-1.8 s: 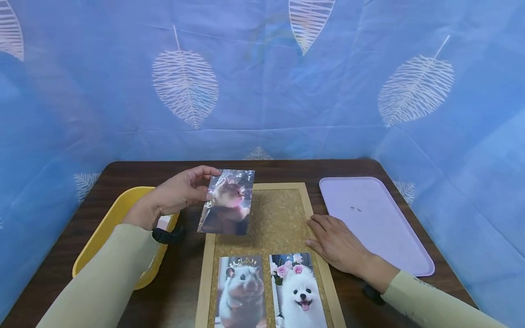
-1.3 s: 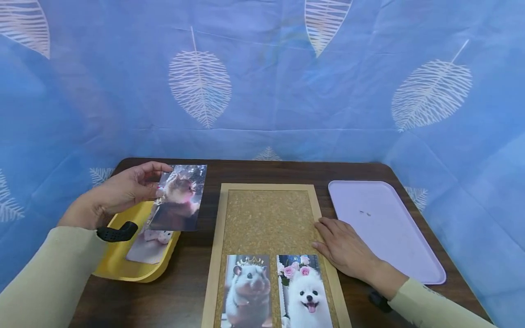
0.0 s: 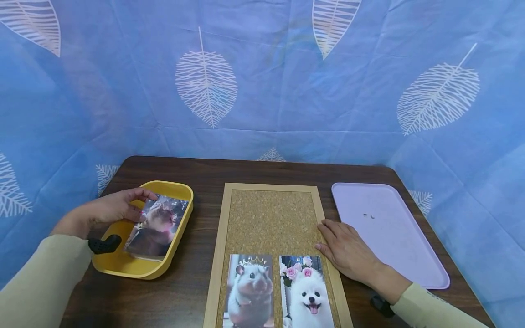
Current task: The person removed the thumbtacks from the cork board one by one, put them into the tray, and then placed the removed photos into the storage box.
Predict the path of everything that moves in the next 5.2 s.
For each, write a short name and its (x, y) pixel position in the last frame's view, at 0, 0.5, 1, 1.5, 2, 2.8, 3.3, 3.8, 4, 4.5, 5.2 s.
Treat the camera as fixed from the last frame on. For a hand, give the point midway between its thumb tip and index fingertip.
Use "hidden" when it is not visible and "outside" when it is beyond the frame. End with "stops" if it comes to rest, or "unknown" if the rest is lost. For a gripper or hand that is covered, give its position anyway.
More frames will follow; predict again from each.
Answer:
left hand: (157, 211) (159, 215) (159, 214) (158, 214) (153, 215) (161, 206) (207, 233) (241, 282) (245, 288) (245, 296) (244, 297)
right hand: (324, 236) (324, 236) (324, 236) (324, 236) (324, 236) (324, 236) (324, 235) (324, 234) (324, 234) (323, 232) (287, 232)

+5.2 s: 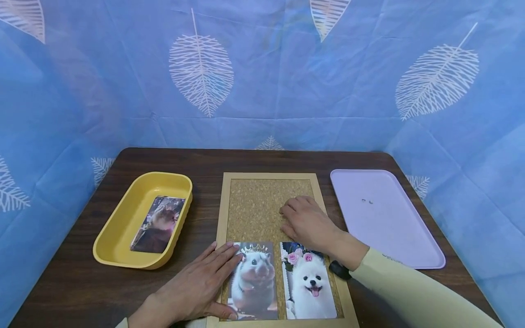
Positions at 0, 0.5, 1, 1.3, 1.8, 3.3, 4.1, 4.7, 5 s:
right hand: (287, 220) (265, 226) (252, 240) (255, 243) stops

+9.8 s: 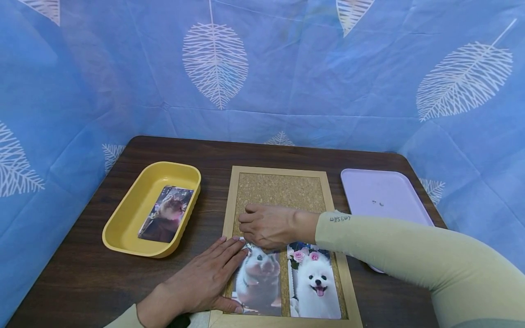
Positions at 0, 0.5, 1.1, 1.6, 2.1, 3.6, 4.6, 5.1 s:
right hand: (259, 238) (260, 241) (259, 241) (258, 240) (258, 238) (306, 198) (402, 203) (396, 210)

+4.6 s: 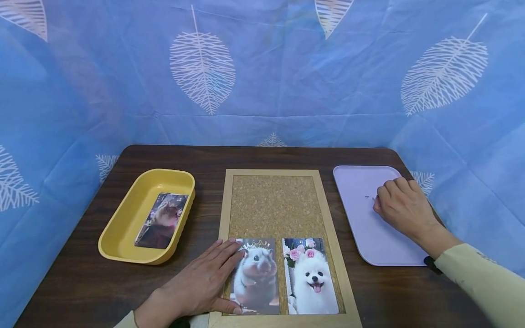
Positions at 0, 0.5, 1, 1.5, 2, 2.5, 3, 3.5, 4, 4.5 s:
right hand: (390, 196) (386, 204) (384, 204) (382, 194) (362, 194) (328, 208) (299, 230) (282, 250) (278, 258) (278, 259)

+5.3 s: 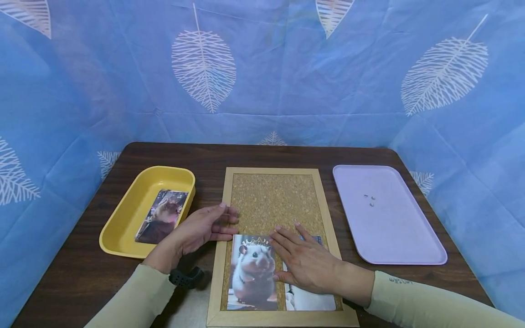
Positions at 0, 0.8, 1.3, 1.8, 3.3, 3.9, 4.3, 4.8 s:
photo of a white hamster with a crown: (253, 272) (253, 271) (254, 271) (253, 271) (244, 246) (224, 224) (212, 220) (167, 208)
left hand: (237, 210) (245, 229) (246, 249) (245, 251) (233, 230) (215, 207) (203, 203) (162, 190)

